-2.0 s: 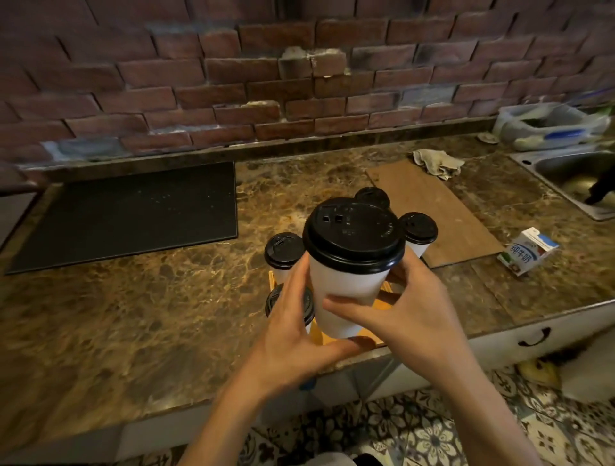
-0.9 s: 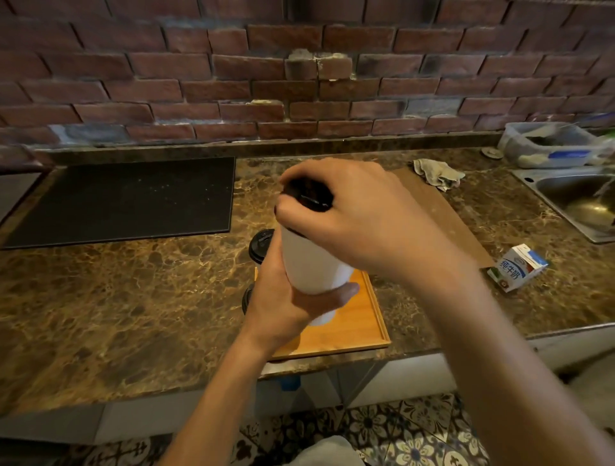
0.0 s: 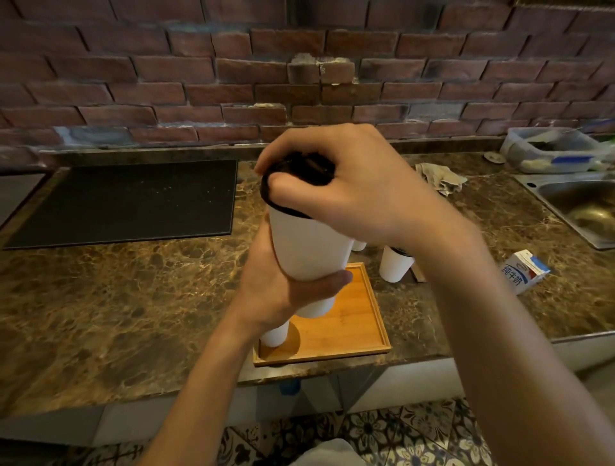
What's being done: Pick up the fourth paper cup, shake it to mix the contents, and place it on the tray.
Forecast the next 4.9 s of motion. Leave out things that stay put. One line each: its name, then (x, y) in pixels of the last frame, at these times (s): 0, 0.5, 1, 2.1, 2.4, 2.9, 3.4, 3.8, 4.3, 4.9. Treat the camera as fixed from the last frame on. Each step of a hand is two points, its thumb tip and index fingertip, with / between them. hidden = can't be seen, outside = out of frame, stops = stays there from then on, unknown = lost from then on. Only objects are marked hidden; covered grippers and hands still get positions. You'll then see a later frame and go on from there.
white paper cup with black lid: (310, 223) (308, 221) (299, 229) (313, 210) (317, 207) (316, 200) (321, 209) (324, 204) (328, 202) (330, 215)
left hand: (344, 275)/(312, 206) (342, 276)/(314, 207) (331, 284)/(320, 213) (339, 260)/(300, 189) (333, 274)/(317, 219) (329, 259)/(328, 220) (345, 272)/(336, 220) (346, 264)/(327, 217) (347, 261)/(331, 209) (345, 278)/(340, 222)
right hand: (261, 176)/(257, 171) (255, 173)/(259, 163) (257, 186)/(238, 170) (288, 230)/(322, 189) (294, 223)/(318, 186) (306, 217)/(315, 181) (317, 226)/(308, 194) (300, 220)/(323, 177) (307, 216)/(328, 173) (335, 229)/(317, 194)

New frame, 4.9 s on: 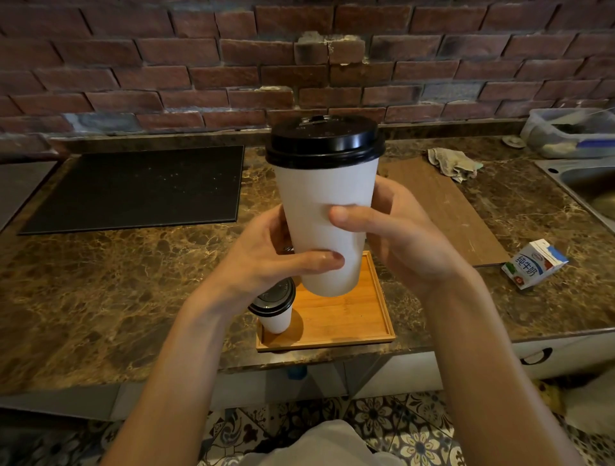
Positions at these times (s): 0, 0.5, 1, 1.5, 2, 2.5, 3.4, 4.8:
white paper cup with black lid: (326, 200) (326, 184) (323, 181) (327, 190) (323, 179) (328, 178) (329, 183) (324, 184)
left hand: (339, 266)/(337, 208) (337, 243)/(328, 188) (332, 239)/(320, 192) (329, 238)/(335, 197) (332, 224)/(325, 180) (344, 228)/(325, 188) (345, 232)/(331, 186) (354, 238)/(330, 189)
right hand: (329, 215)/(313, 177) (308, 201)/(319, 153) (297, 191)/(330, 149) (323, 192)/(323, 163) (306, 180)/(326, 143) (300, 179)/(338, 141) (305, 189)/(326, 152) (302, 192)/(323, 152)

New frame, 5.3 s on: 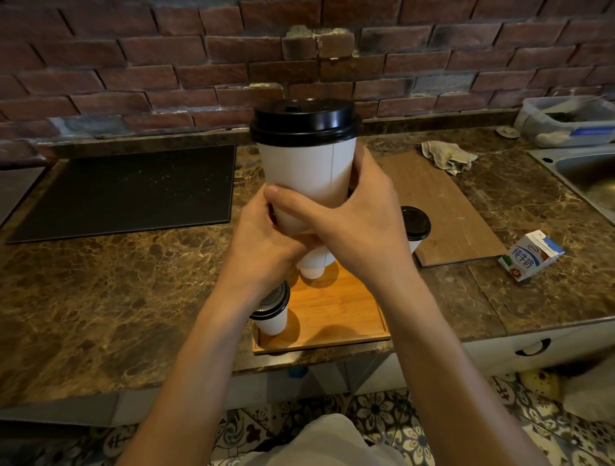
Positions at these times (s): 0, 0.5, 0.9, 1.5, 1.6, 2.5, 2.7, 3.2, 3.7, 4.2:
white paper cup with black lid: (307, 178) (309, 182) (309, 185) (310, 176) (308, 176) (306, 173) (305, 171) (310, 168) (307, 182) (311, 164)
left hand: (331, 235)/(309, 186) (339, 235)/(319, 180) (336, 237)/(320, 184) (326, 234)/(306, 188) (324, 236)/(306, 189) (334, 233)/(308, 180) (328, 227)/(305, 177) (332, 229)/(311, 174) (321, 229)/(317, 185) (326, 217)/(307, 174)
right hand: (269, 190)/(319, 141) (295, 188)/(306, 147) (294, 193)/(301, 153) (267, 188)/(320, 139) (266, 188)/(319, 139) (277, 183)/(305, 138) (274, 181)/(312, 132) (279, 179)/(316, 132) (292, 190)/(302, 150) (272, 178)/(324, 133)

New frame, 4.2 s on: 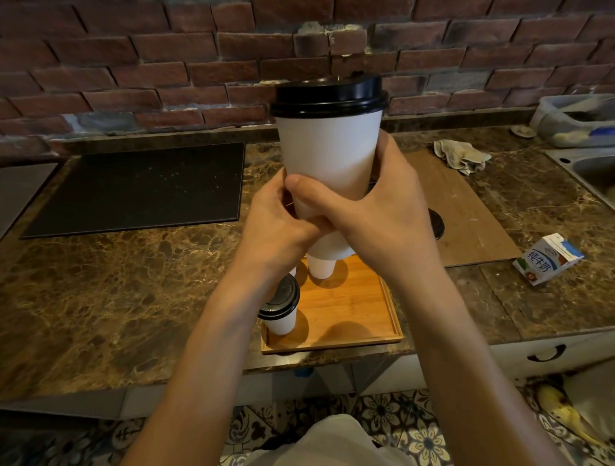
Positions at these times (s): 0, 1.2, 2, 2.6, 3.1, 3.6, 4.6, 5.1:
white paper cup with black lid: (329, 163) (325, 169) (327, 172) (320, 174) (325, 173) (333, 179) (324, 165) (330, 176)
left hand: (342, 218)/(323, 174) (341, 229)/(320, 180) (350, 227)/(336, 177) (336, 231)/(329, 188) (341, 231)/(327, 182) (358, 234)/(342, 180) (342, 228)/(327, 172) (348, 230)/(333, 181)
right hand: (290, 177)/(342, 131) (290, 183)/(334, 135) (310, 189)/(327, 145) (285, 193)/(333, 146) (290, 182)/(337, 136) (317, 201)/(327, 153) (288, 183)/(332, 127) (307, 196)/(321, 150)

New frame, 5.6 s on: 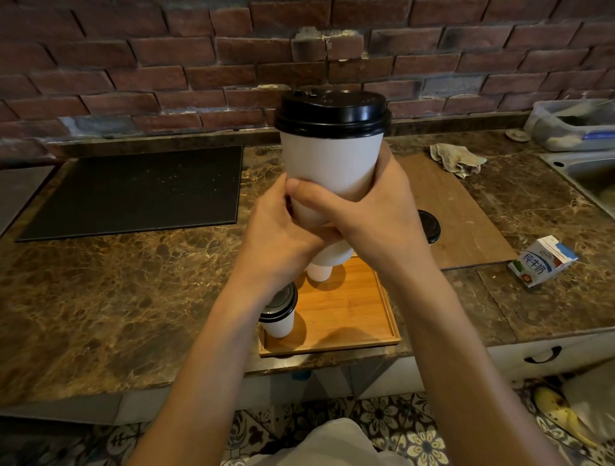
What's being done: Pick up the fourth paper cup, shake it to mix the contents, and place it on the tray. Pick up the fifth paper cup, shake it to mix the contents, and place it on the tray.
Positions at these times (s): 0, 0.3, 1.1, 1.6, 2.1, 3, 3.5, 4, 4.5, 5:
white paper cup with black lid: (331, 173) (329, 176) (332, 179) (328, 180) (342, 173) (358, 283) (356, 296) (327, 300) stops
left hand: (347, 230)/(327, 180) (347, 235)/(326, 184) (353, 235)/(334, 178) (341, 236)/(324, 187) (289, 212)/(271, 173) (235, 313)/(221, 297) stops
right hand: (291, 185)/(340, 135) (292, 185)/(338, 136) (311, 199)/(330, 143) (294, 192)/(335, 138) (311, 205)/(355, 133) (334, 302)/(363, 260) (331, 313)/(361, 274) (300, 317)/(334, 277) (350, 269)/(373, 234) (342, 218)/(389, 212)

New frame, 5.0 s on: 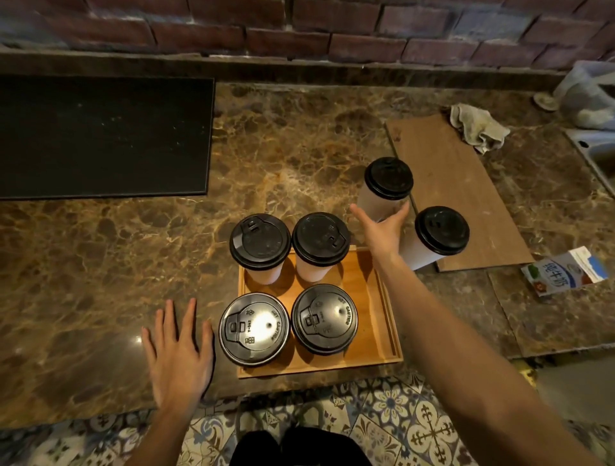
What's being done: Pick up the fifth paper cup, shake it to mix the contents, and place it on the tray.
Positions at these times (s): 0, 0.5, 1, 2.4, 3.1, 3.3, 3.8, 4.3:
white paper cup with black lid: (383, 190) (383, 188) (365, 146) (288, 435) (300, 420) (293, 430) (312, 404) (279, 370)
left hand: (208, 323)/(188, 298) (209, 325)/(187, 297) (205, 323)/(188, 300) outside/(287, 330) outside/(271, 287) outside/(310, 284) (398, 460)/(320, 278) (397, 450)/(255, 227)
right hand: (348, 208)/(405, 201) (355, 199)/(394, 189) (334, 175)/(375, 134) outside/(278, 351) unknown

